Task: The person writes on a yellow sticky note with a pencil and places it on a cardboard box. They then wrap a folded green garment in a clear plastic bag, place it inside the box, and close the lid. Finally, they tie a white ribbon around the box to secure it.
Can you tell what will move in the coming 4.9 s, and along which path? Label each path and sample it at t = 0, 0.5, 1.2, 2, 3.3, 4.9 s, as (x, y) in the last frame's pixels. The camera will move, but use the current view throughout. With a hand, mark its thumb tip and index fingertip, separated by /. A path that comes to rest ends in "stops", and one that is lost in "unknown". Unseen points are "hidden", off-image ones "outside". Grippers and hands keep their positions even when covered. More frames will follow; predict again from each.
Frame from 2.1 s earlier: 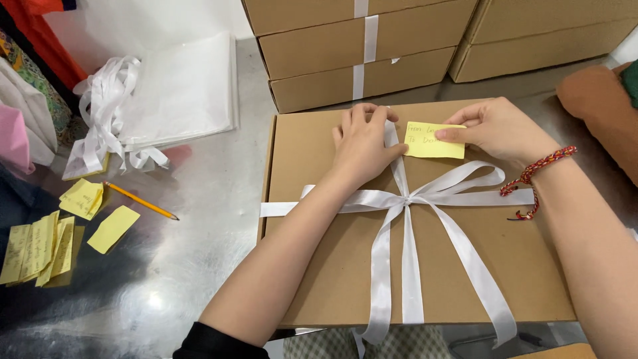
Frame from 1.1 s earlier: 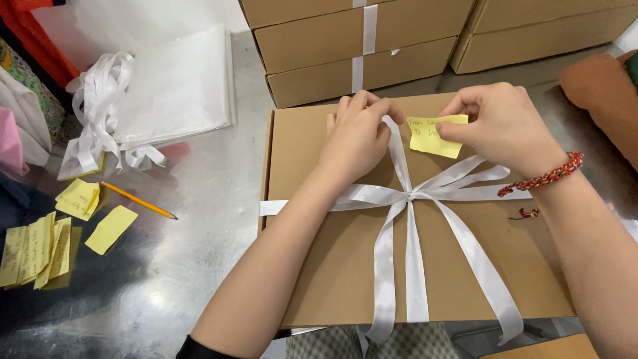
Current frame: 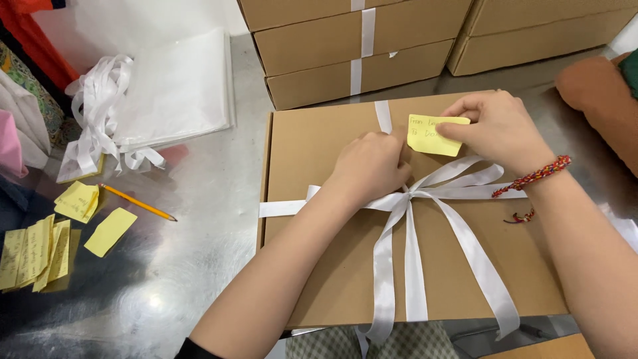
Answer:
yellow handwritten sticky note: (437, 135) (423, 135) (422, 137) (410, 136) (422, 142) (431, 110)
cardboard box tied with white ribbon: (411, 207) (411, 207) (411, 207) (411, 207) (411, 207) (424, 215)
white satin ribbon: (409, 193) (408, 196) (407, 197) (409, 197) (409, 197) (409, 166)
left hand: (397, 166)/(401, 153) (400, 154)/(399, 137) (374, 151)/(396, 152) (376, 167)/(394, 150) (388, 152)/(401, 136) (193, 217)/(210, 173)
right hand: (445, 128)/(441, 131) (421, 138)/(423, 129) (423, 140)/(427, 123) (411, 152)/(394, 137) (424, 163)/(410, 148) outside/(588, 207)

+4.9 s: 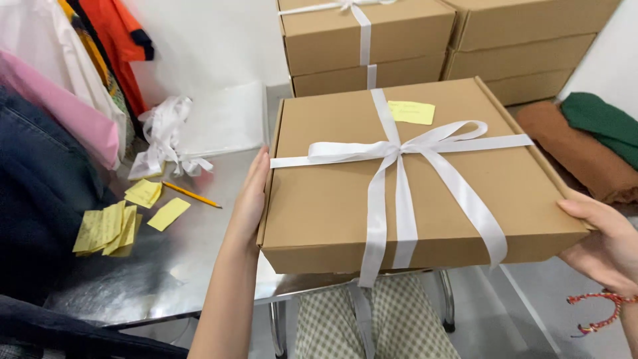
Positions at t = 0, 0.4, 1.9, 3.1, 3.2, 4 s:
yellow handwritten sticky note: (411, 112) outside outside hidden hidden hidden
cardboard box tied with white ribbon: (409, 175) (415, 5) (288, 18) stops
white satin ribbon: (399, 149) outside (348, 43) stops
clear plastic bag: (223, 120) (223, 120) (223, 120) (226, 110) (227, 109) (287, 144)
left hand: (265, 154)/(267, 145) outside (296, 46)/(272, 38) (227, 157)/(219, 156) (226, 155)/(215, 158) (255, 156)/(257, 158)

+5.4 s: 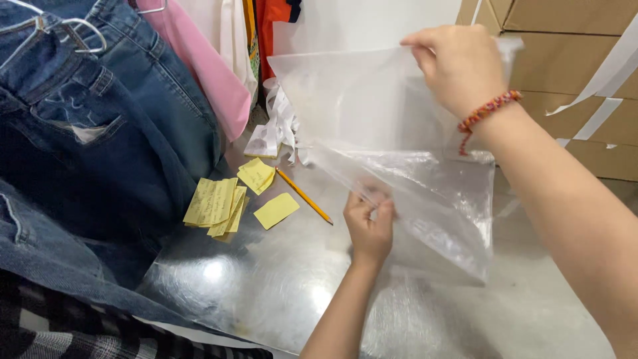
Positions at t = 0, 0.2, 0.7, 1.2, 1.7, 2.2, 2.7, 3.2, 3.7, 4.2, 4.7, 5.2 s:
clear plastic bag: (399, 155) (374, 151) (406, 164) (407, 171) (411, 212) (415, 223) (410, 216) (420, 212) (434, 221) (393, 206) (411, 216) (411, 216)
left hand: (385, 200)/(393, 219) (396, 205)/(408, 217) (417, 209)/(433, 203) (435, 218)/(451, 221) (380, 303)/(384, 292) (357, 304)/(360, 285) (424, 303)/(433, 290) (434, 301)/(442, 262) (454, 301)/(495, 267) (459, 291)/(478, 253) (479, 299)/(487, 255) (480, 300)/(486, 260)
right hand: (422, 53)/(403, 49) (378, 96)/(367, 55) (449, 141)/(436, 133) (503, 247)/(502, 229) (487, 265)/(488, 251) (376, 353)/(368, 321) (532, 277)/(531, 246) (530, 273)/(530, 263) (389, 197)/(372, 154) (443, 277)/(431, 244) outside outside

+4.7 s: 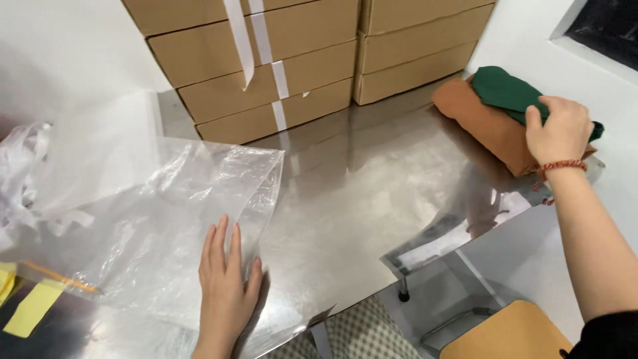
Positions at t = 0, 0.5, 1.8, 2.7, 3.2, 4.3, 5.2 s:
clear plastic bag: (169, 229) (169, 229) (173, 238) (186, 228) (191, 247) (221, 230) (179, 224)
folded green garment: (523, 98) (510, 97) (318, 239) (95, 211) (79, 226) (79, 226) (64, 218)
left hand: (256, 261)/(238, 226) (262, 260)/(246, 228) (234, 278)/(227, 238) (208, 291)/(204, 248) (183, 272)/(172, 247) (153, 317)/(110, 308) (2, 284)/(15, 278)
right hand: (528, 108)/(534, 100) (533, 119)/(533, 111) (311, 225)/(308, 221) (100, 190)/(125, 164) (239, 277)/(220, 263) (220, 183)/(218, 168) (195, 144)/(206, 154)

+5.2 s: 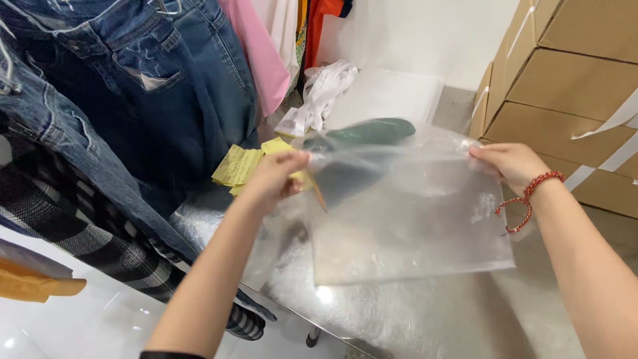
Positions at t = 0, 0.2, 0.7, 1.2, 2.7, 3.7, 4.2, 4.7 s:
clear plastic bag: (404, 199) (381, 153) (519, 144) (555, 291) (560, 333) (544, 338) (534, 313) (550, 281)
folded green garment: (359, 142) (352, 126) (474, 155) (532, 243) (549, 293) (528, 300) (517, 277) (535, 249)
left hand: (309, 157)/(312, 158) (285, 82)/(285, 90) (372, 56)/(377, 69) (417, 244)/(388, 250) (422, 252)/(404, 263) (424, 238)/(403, 253) (429, 221)/(424, 222) (468, 198)/(456, 176)
right hand: (470, 149)/(471, 162) (482, 115)/(475, 126) outside outside outside outside (623, 321)/(629, 318) outside

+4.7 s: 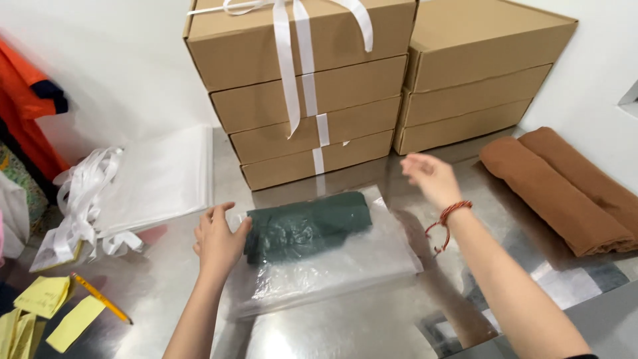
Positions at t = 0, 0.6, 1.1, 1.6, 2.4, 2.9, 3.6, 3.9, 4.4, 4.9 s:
clear plastic bag: (321, 251) (321, 251) (321, 251) (321, 251) (321, 251) (321, 251) (321, 251) (321, 251) (275, 258) (248, 258)
folded green garment: (307, 228) (307, 228) (307, 228) (307, 228) (307, 228) (307, 228) (307, 228) (307, 228) (284, 233) (262, 233)
plain cardboard box with hinged lid: (488, 42) (490, 37) (492, 30) (513, 28) (571, 178) (473, 256) (482, 268) (437, 225) (431, 216) (415, 214)
left hand: (249, 221)/(233, 208) (307, 155)/(319, 151) (319, 144)/(331, 151) (331, 155)/(344, 161) (435, 222)/(387, 204) (330, 246)/(330, 244) (313, 239)/(326, 246) (290, 239)/(297, 238) (240, 243)/(227, 237) (192, 255)/(171, 237)
right hand: (404, 170)/(408, 157) (476, 65)/(459, 89) (462, 23)/(462, 50) (481, 50)/(487, 71) (519, 264)/(558, 258) (525, 303)/(512, 313) (630, 154)/(588, 147) (442, 103)/(469, 53) (404, 124)/(414, 86) (410, 130)/(420, 91)

